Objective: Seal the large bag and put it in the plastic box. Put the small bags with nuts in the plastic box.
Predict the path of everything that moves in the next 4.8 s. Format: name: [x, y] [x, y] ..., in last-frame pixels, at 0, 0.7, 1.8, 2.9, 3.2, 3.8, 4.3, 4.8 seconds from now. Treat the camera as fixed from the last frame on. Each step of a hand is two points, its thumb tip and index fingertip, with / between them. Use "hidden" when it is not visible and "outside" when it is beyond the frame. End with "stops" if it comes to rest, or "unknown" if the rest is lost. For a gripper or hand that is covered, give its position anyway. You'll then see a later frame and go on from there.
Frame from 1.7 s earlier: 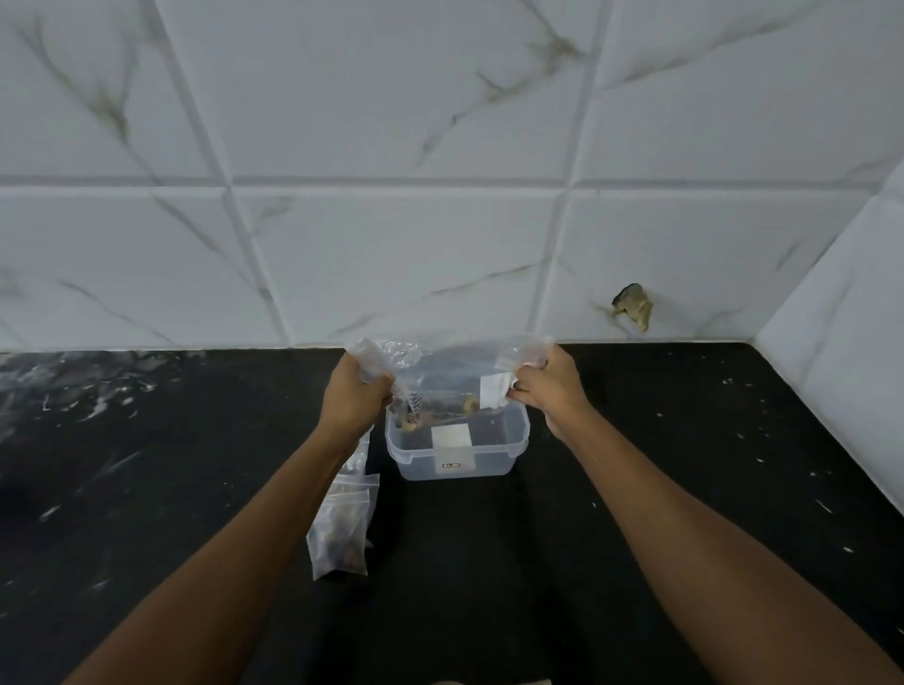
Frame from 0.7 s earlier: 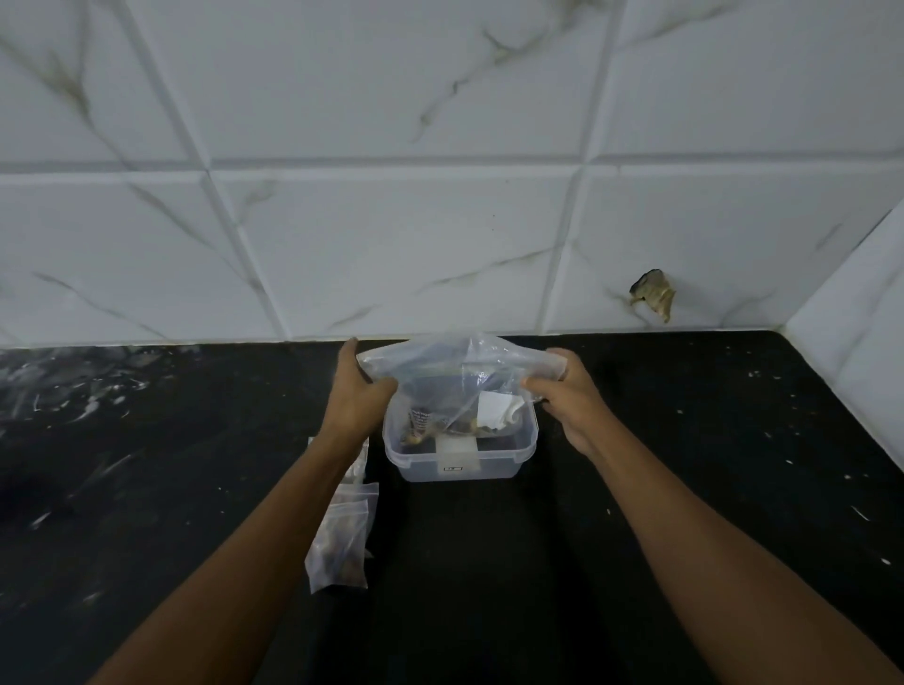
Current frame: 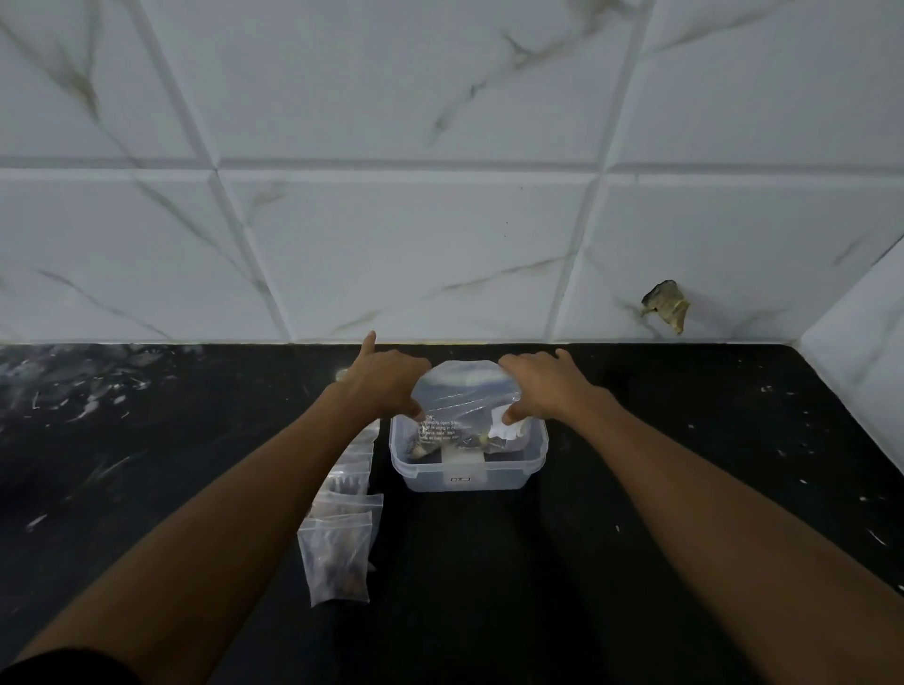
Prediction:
large clear zip bag: [466, 410] [463, 410] [473, 379] stops
small bag of nuts: [336, 559] [336, 559] [337, 562] [489, 410] [507, 425] [501, 431] [510, 440] [510, 440]
small bag of nuts: [356, 508] [356, 508] [356, 508] [356, 508] [356, 508] [356, 508] [356, 508] [343, 537]
left hand: [426, 415]/[427, 376] [427, 400]/[430, 383] [313, 540]/[294, 505] [462, 426]/[486, 415] [479, 423]/[497, 433] [489, 451]/[494, 453] [304, 492]/[318, 461] [323, 578]/[350, 553]
right hand: [500, 417]/[504, 377] [506, 410]/[509, 382] [385, 535]/[384, 514] [485, 391]/[476, 400] [511, 410]/[511, 418] [511, 420]/[518, 409] [395, 512]/[392, 523] [343, 564]/[341, 553]

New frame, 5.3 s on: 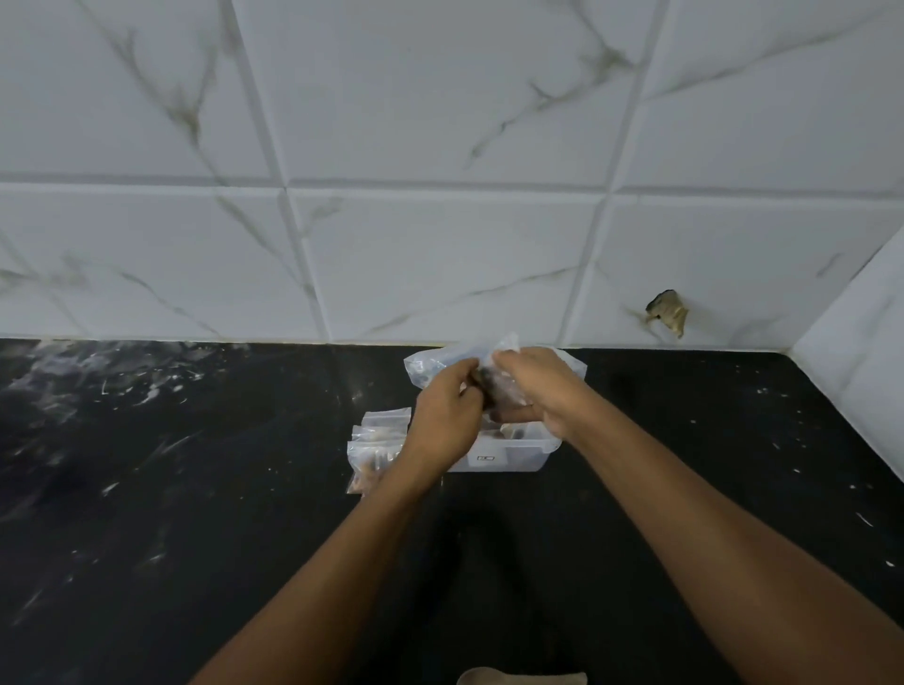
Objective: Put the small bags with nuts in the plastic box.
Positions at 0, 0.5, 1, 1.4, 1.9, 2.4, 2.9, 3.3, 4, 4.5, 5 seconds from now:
small bag of nuts: [499, 379] [518, 421] [512, 419] [524, 414] stops
small bag of nuts: [370, 463] [370, 463] [370, 463] [370, 463] [369, 475] [419, 429] [497, 390] [509, 422] stops
small bag of nuts: [377, 435] [377, 435] [377, 435] [377, 435] [377, 435] [377, 435] [377, 435] [377, 435] [377, 435] [378, 456] [426, 404]
left hand: [467, 390]/[498, 380] [495, 418]/[500, 431] [489, 422]/[493, 429] [378, 429]/[395, 410] [369, 516]/[391, 503] [402, 451]/[426, 426] [478, 406]/[487, 418] [486, 427]/[487, 435] [349, 425]/[370, 427] [367, 489]/[381, 490] [401, 421]/[424, 416]
right hand: [495, 363]/[485, 372] [514, 407]/[515, 415] [507, 417]/[517, 417] [457, 429]/[450, 438] [376, 502]/[380, 490] [416, 411]/[413, 415] [480, 411]/[485, 407] [505, 399]/[504, 401] [424, 427]/[412, 436] [381, 486]/[387, 471] [420, 381]/[417, 391]

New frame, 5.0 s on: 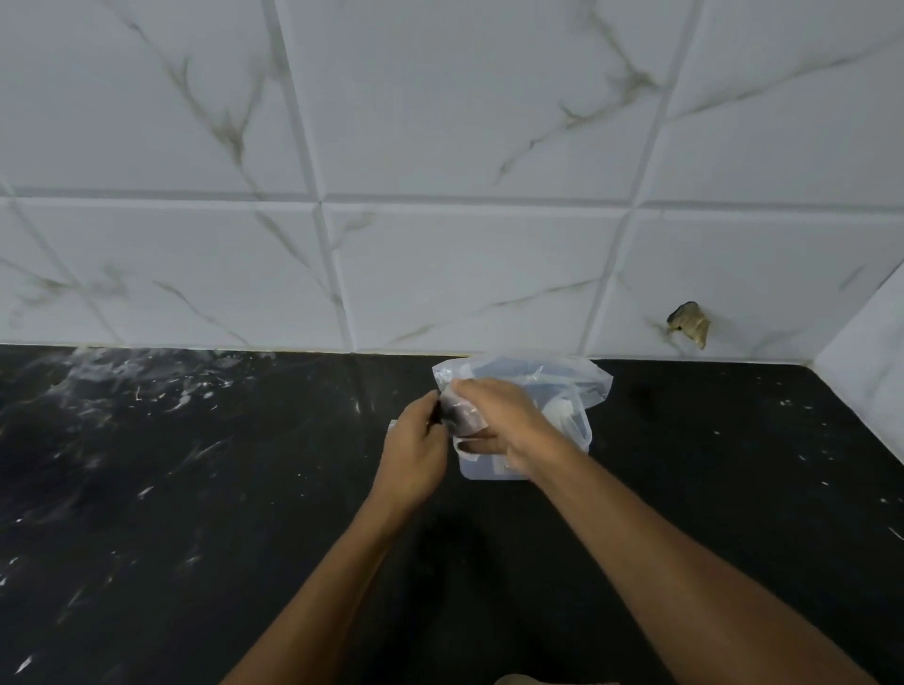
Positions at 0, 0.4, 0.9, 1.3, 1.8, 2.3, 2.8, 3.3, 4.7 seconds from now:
small bag of nuts: [460, 411] [518, 419] [514, 434] [512, 402] [511, 367] stops
small bag of nuts: [417, 429] [417, 429] [417, 429] [417, 429] [409, 435] [390, 436] [485, 374] [491, 422] [482, 365]
left hand: [435, 427]/[458, 422] [491, 411]/[498, 416] [493, 422]/[497, 431] [415, 397]/[432, 398] [386, 441]/[395, 448] [384, 454]/[398, 454] [461, 376]/[488, 368] [481, 401]/[491, 411] [453, 410]/[480, 418]
right hand: [454, 389]/[451, 398] [505, 403]/[506, 415] [506, 423]/[510, 427] [498, 396]/[496, 392] [410, 443]/[414, 436] [388, 443]/[425, 426] [484, 348]/[481, 360] [490, 414]/[492, 419] [590, 423]/[575, 425]

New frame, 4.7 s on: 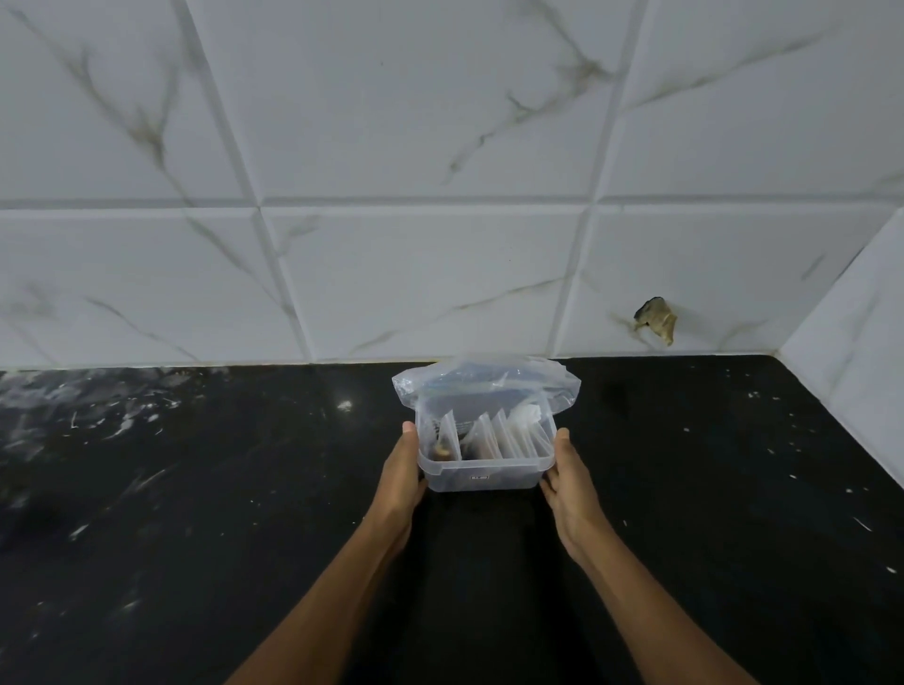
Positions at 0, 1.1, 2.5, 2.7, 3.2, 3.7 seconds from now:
clear plastic box: [486, 455] [480, 390] stops
wooden spoon: hidden outside [495, 591] [488, 493] [477, 440] [476, 441]
left hand: [411, 426]/[442, 431] [399, 395]/[410, 413] [394, 532]/[431, 528] [395, 467]/[429, 468] [397, 408]/[424, 416] [402, 415]/[425, 420]
right hand: [555, 432]/[543, 432] [555, 381]/[550, 392] [514, 593]/[503, 578] [507, 502]/[502, 494] [492, 443]/[490, 440] [492, 448]/[488, 431]

